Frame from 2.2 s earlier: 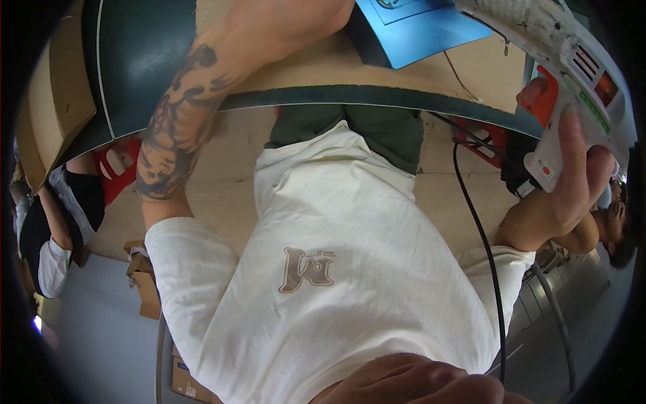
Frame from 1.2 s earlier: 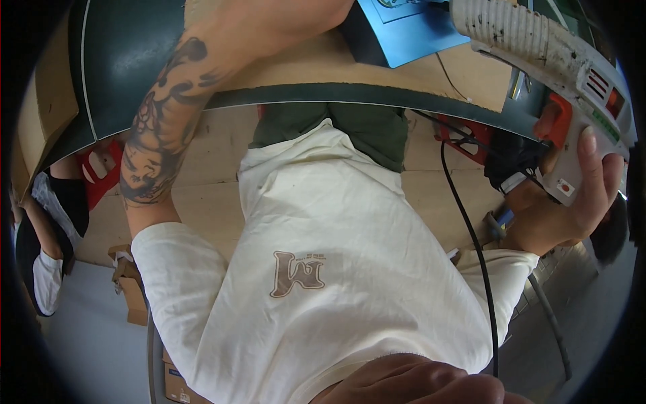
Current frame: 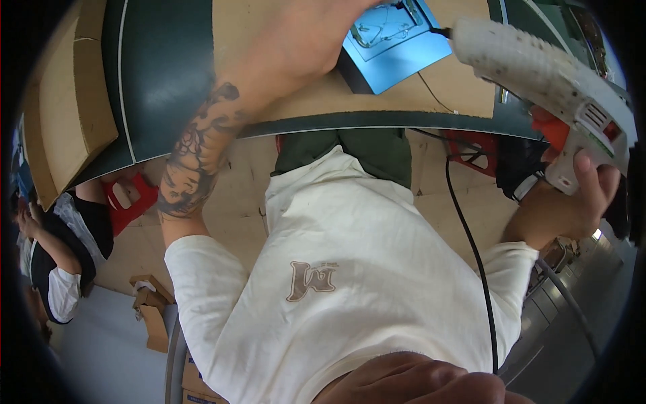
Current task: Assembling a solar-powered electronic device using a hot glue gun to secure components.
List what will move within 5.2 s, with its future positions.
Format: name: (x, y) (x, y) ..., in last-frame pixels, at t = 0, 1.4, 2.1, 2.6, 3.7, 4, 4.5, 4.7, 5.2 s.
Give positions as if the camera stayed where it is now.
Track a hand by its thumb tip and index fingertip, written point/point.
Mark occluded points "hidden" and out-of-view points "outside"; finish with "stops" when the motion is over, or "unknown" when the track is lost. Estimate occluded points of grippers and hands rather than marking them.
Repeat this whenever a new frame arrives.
white hot glue gun with orange trigger: (570, 106) (501, 84) (497, 86) (500, 82) (501, 55) (501, 75) (528, 64) (491, 40) (487, 36)
blue plastic device housing: (392, 42) (380, 27) (399, 36) outside outside outside outside (353, 1) (344, 10)
small white-framed solar panel: hidden (392, 18) (391, 30) outside hidden hidden hidden hidden hidden
left hand: (361, 16)/outside (379, 106)/(412, 37) (333, 63)/(418, 37) (339, 29)/outside outside outside outside outside outside
right hand: (578, 151)/(574, 94) (504, 112)/(495, 83) (501, 112)/(491, 85) (503, 109)/(496, 82) (511, 87)/(499, 59) (510, 106)/(493, 79) (537, 105)/(516, 58) (503, 71)/(484, 44) (493, 65)/(481, 48)

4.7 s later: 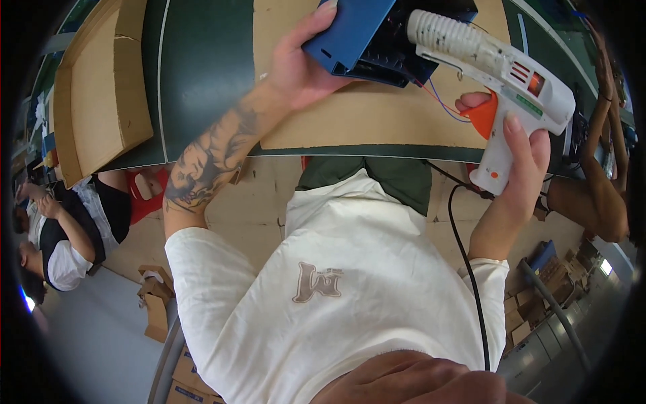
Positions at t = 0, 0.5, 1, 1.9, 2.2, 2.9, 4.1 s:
white hot glue gun with orange trigger: (505, 81) (502, 76) (504, 73) (505, 75) (508, 77) (485, 83) (517, 122)
blue plastic device housing: (378, 35) (369, 45) (365, 53) (367, 55) (368, 53) (359, 48) outside
left hand: (306, 6)/(351, 4) outside outside outside outside (289, 14)/(329, 6) outside
right hand: (513, 114)/(499, 84) (505, 106)/(497, 87) (502, 100)/(486, 83) (497, 102)/(484, 90) (498, 102)/(485, 90) (476, 107)/(470, 77) (516, 149)/(507, 130)

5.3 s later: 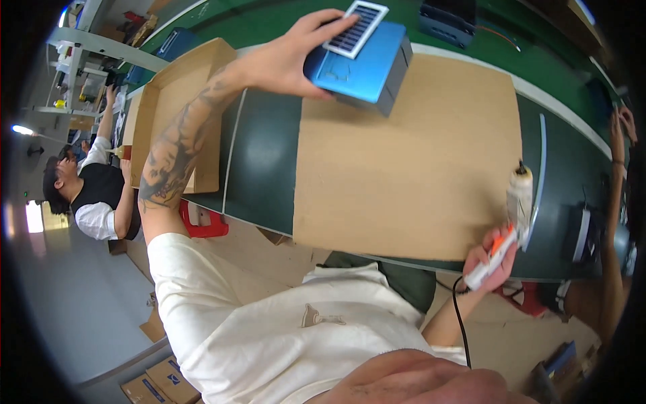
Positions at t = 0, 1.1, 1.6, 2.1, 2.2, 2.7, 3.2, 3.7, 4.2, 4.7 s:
white hot glue gun with orange trigger: (516, 220) (514, 207) (513, 203) (512, 211) (497, 221) (471, 217) (459, 211) (468, 210) (498, 201) (511, 202)
blue plastic device housing: (363, 66) (367, 210) (360, 190) (373, 207) stops
small white-framed solar panel: (354, 29) hidden (362, 169) (346, 155) (347, 157) hidden hidden hidden hidden hidden
left hand: (324, 95)/(356, 22) (380, 198)/(416, 179) (343, 206)/(363, 201) (324, 169)/(334, 156) (321, 170)/(328, 153) (335, 175)/(342, 161) (334, 181)/(338, 165) (335, 184)/(343, 164) (333, 185)/(339, 168) (350, 190)/(352, 169)
right hand: (515, 246)/(510, 222) (517, 233)/(509, 208) (517, 234)/(509, 207) (520, 244)/(505, 216) (507, 256)/(494, 221) (467, 258)/(475, 213) (450, 246)/(474, 206) (457, 247)/(476, 210) (498, 255)/(509, 216) (511, 265)/(542, 227)

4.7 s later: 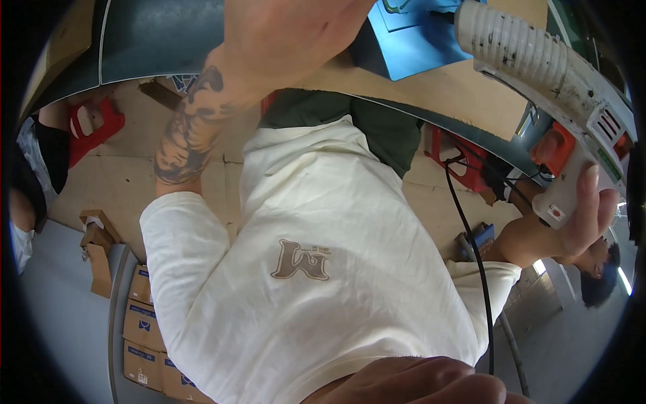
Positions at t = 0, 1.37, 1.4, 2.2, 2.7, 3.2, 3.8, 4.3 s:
white hot glue gun with orange trigger: (580, 111) (581, 119) (581, 120) (539, 122) (522, 112) (523, 111) (514, 106) (548, 138)
blue plastic device housing: (414, 35) (414, 35) (414, 35) (414, 35) outside (458, 30) (489, 34) outside
small white-framed solar panel: hidden hidden hidden outside outside (449, 23) outside hidden
left hand: outside outside outside (351, 10)/(407, 7) (340, 64)/(405, 20) (364, 42)/(475, 36) (449, 34)/outside unknown
right hand: (578, 176)/(596, 152) (576, 169)/(591, 133) (576, 169)/(587, 133) (535, 151)/(526, 118) (518, 141)/(512, 111) (516, 139)/(515, 112) (509, 130)/(508, 105) (551, 173)/(541, 122)

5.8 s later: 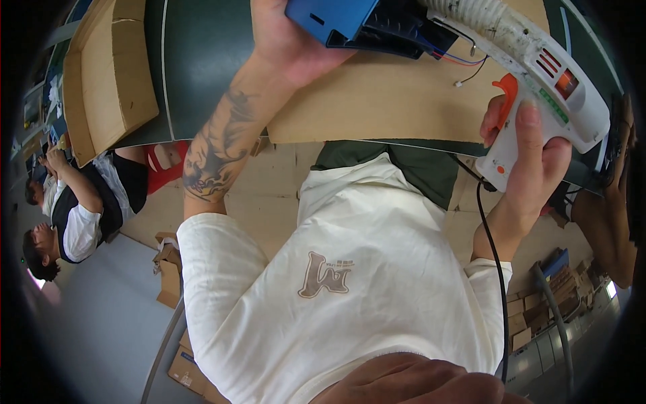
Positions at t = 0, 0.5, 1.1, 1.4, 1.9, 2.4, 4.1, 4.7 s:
white hot glue gun with orange trigger: (533, 73) (527, 87) (530, 89) (508, 79) (547, 92) (551, 121) (542, 83) (546, 84)
blue plastic device housing: hidden (371, 21) outside outside outside hidden hidden hidden
blue plastic device housing: hidden hidden hidden hidden hidden hidden (387, 27) (388, 56)
small white-framed solar panel: hidden hidden hidden hidden hidden hidden (362, 38) (356, 17)
right hand: (526, 102)/(514, 77) (508, 105)/(508, 72) (542, 124)/(515, 86) (524, 112)/(494, 79) (545, 125)/(539, 98) (548, 143)/(545, 127) (546, 120)/(540, 93) (549, 122)/(541, 92)

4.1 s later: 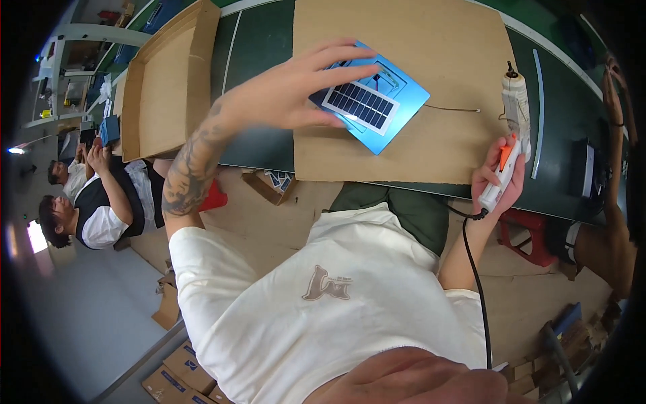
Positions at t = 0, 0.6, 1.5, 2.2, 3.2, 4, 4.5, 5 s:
white hot glue gun with orange trigger: (516, 126) (518, 126) (488, 118) (477, 106) (475, 100) (506, 108) (520, 97) (506, 79)
blue plastic device housing: (376, 97) (376, 118) stops
small white-framed solar panel: (360, 105) (358, 91) (339, 87) hidden hidden hidden hidden hidden
left hand: (335, 121)/(378, 71) (331, 100)/(346, 79) (351, 84)/(341, 64) (349, 85)/(334, 67) (350, 86)/(330, 63) stops
right hand: (523, 159)/(513, 136) (525, 160)/(514, 135) (495, 154)/(488, 115) (479, 134)/(489, 108) (477, 134)/(485, 97) (521, 140)/(526, 111) (536, 127)/(542, 108) (530, 142)/(548, 94)

